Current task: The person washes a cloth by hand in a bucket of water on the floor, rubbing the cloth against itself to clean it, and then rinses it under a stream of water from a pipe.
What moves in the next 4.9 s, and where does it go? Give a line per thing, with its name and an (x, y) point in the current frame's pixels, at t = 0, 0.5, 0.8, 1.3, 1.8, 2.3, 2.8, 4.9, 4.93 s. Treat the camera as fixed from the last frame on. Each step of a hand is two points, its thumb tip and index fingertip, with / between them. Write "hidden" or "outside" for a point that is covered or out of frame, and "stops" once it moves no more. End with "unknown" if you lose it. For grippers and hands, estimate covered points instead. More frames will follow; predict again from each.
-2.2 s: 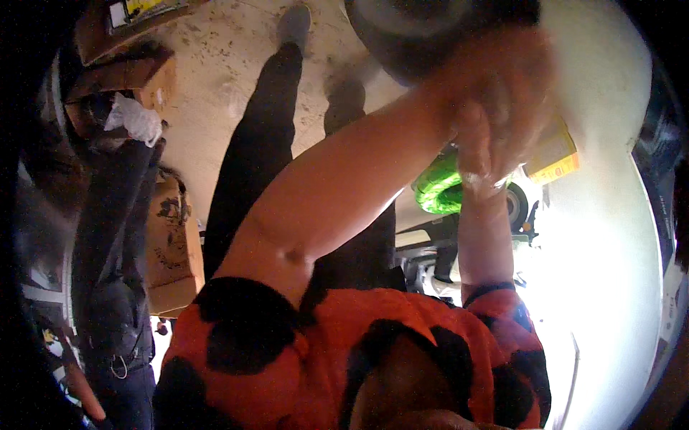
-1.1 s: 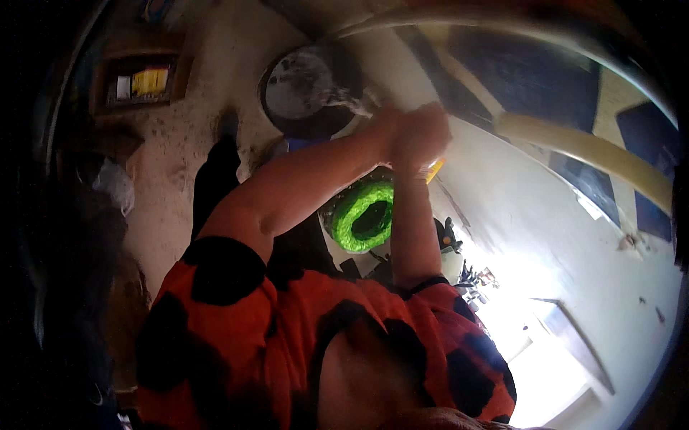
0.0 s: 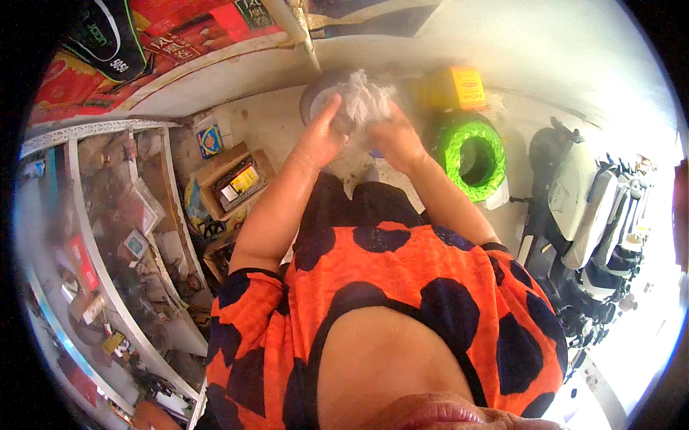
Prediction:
grey cloth: (355, 102) (302, 106) (286, 110) (285, 114) (294, 111) (288, 100) (295, 98) (276, 120) (277, 120)
grey cloth: (377, 102) (390, 104) (377, 88) (352, 105) (347, 90) (358, 90) (354, 105) (367, 111) (373, 103)
left hand: (334, 96)/(350, 88) (280, 108)/(293, 89) (267, 125)/(280, 96) (253, 104)/(273, 90) (269, 93)/(291, 85) (264, 92)/(300, 76) (262, 98)/(266, 80) (302, 89)/(313, 82) (305, 91)/(315, 85)
right hand: (372, 127)/(367, 102) (399, 106)/(392, 100) (388, 96)/(374, 84) (382, 63)/(358, 61) (362, 80)/(353, 75) (352, 70)/(350, 74) (352, 85)/(344, 82) (384, 73)/(390, 68) (393, 65)/(399, 61)

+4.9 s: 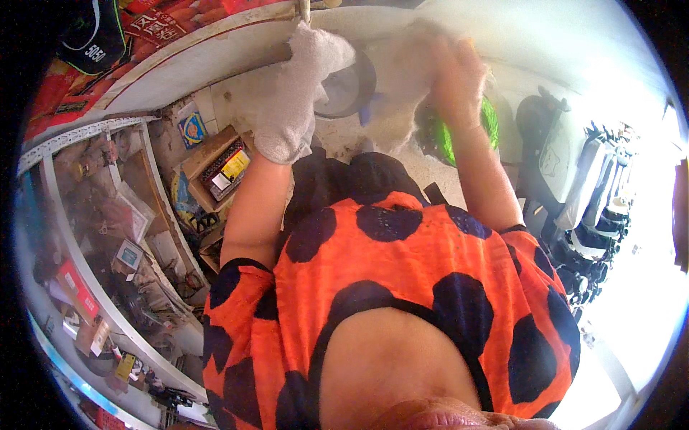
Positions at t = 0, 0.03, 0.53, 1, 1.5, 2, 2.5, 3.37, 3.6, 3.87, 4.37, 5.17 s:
grey cloth: (295, 95) (296, 95) (310, 85) (318, 69) (323, 54) (322, 53) (320, 47) (307, 61) (306, 70) (325, 66) (330, 53) (313, 56)
grey cloth: (404, 84) (409, 76) (359, 68) hidden hidden hidden hidden hidden hidden hidden hidden hidden
left hand: (326, 59)/(336, 52) (328, 62)/(338, 56) (324, 51)/(340, 40) (325, 38)/(330, 49) (335, 15)/(335, 29) (332, 11)/(327, 33) (332, 4)/(337, 14) (332, 21)/(351, 20) (286, 61)/(305, 45) (288, 72)/(311, 60) (317, 52)/(332, 51) (303, 52)/(324, 46)
right hand: (425, 47)/(426, 42) (435, 40)/(435, 36) (323, 139)/(313, 125) outside unknown

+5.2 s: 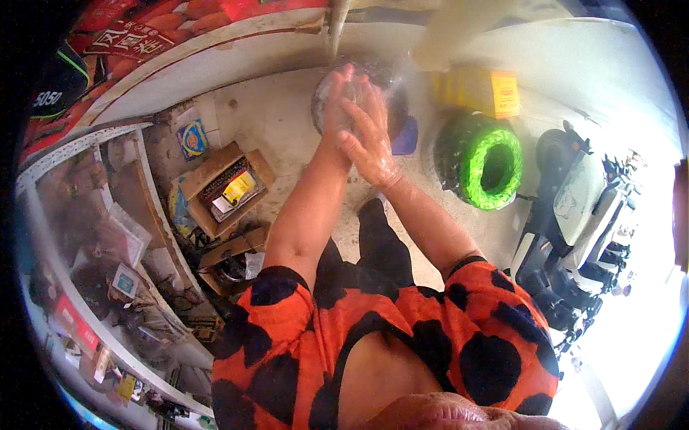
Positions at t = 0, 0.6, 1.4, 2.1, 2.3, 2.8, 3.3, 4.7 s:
grey cloth: (351, 90) (368, 113) hidden hidden (353, 97) (349, 110) (351, 85) (346, 100)
left hand: (338, 83)/(366, 75) (356, 96)/(367, 89) (361, 101)/(374, 100) (352, 99)/(360, 93) (344, 88)/(353, 80) (347, 88)/(354, 87) (352, 78)/(353, 81) (348, 95)/(356, 96)
right hand: (351, 118)/(354, 88) (372, 120)/(375, 98) (369, 108)/(372, 93) (359, 112)/(362, 93) (352, 112)/(360, 92) (357, 118)/(362, 106) (372, 84)/(364, 89) (351, 97)/(351, 99)

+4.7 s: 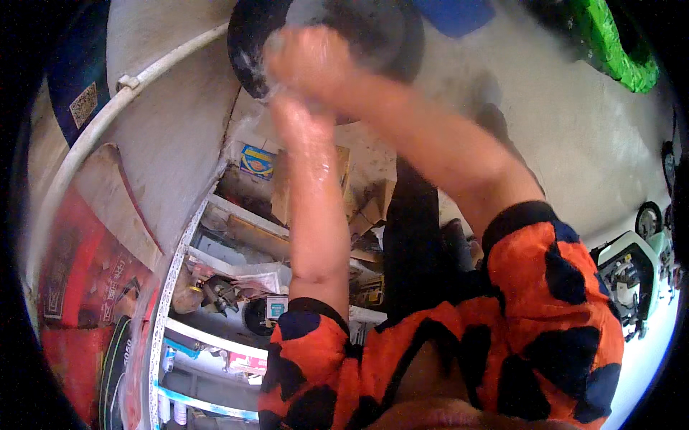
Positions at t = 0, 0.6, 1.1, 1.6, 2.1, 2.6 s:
grey cloth: (273, 82) (337, 64) (284, 107) (287, 79) (292, 54) (274, 79)
left hand: (267, 72)/(285, 53) (335, 121)/(318, 89) (239, 123)/(249, 89) (265, 88)/(299, 67) (251, 55)/(281, 37) (266, 55)/(288, 30)
right hand: (267, 76)/(282, 66) (338, 6)/(320, 19) (324, 116)/(309, 87) (293, 110)/(293, 97) (287, 52)/(282, 29) (278, 94)/(261, 65)

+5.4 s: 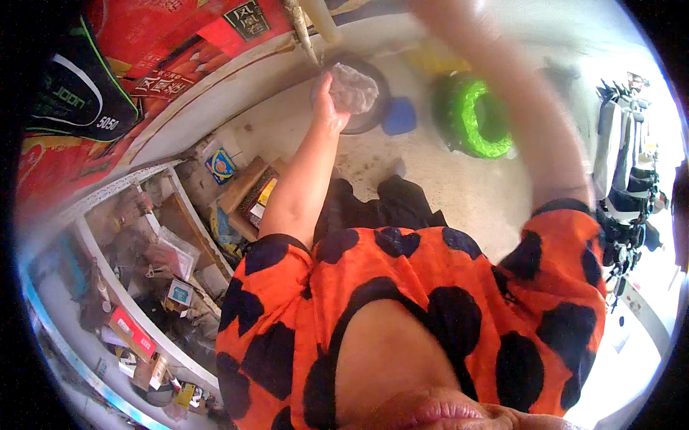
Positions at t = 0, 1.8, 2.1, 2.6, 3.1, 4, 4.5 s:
grey cloth: (352, 88) hidden (406, 80) (382, 82) (359, 115) (425, 127) (411, 108)
left hand: (341, 70)/(355, 68) (364, 8)/(383, 8) (399, 42)/(396, 37) (351, 77)/(352, 68) (323, 92)/(355, 77) (422, 144)/(402, 83) (413, 114)/(399, 74)

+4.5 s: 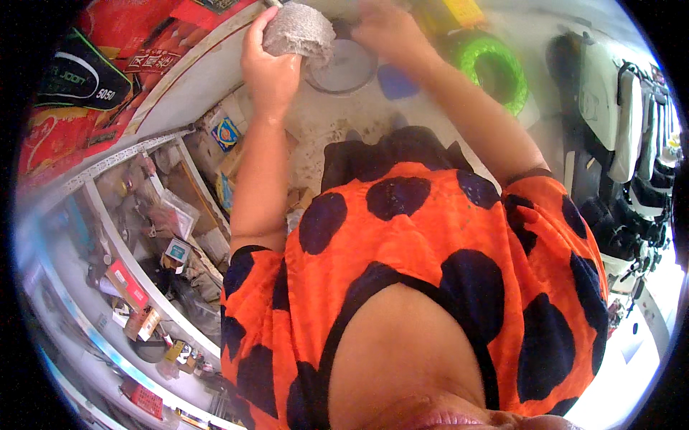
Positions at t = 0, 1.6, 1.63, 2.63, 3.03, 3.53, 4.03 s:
grey cloth: (299, 32) hidden hidden (282, 0) (289, 6) (294, 10) (296, 13)
left hand: (303, 37)/(277, 7) outside outside outside outside outside (328, 18)/(312, 11)
right hand: (349, 39)/(352, 19) outside outside outside outside outside outside

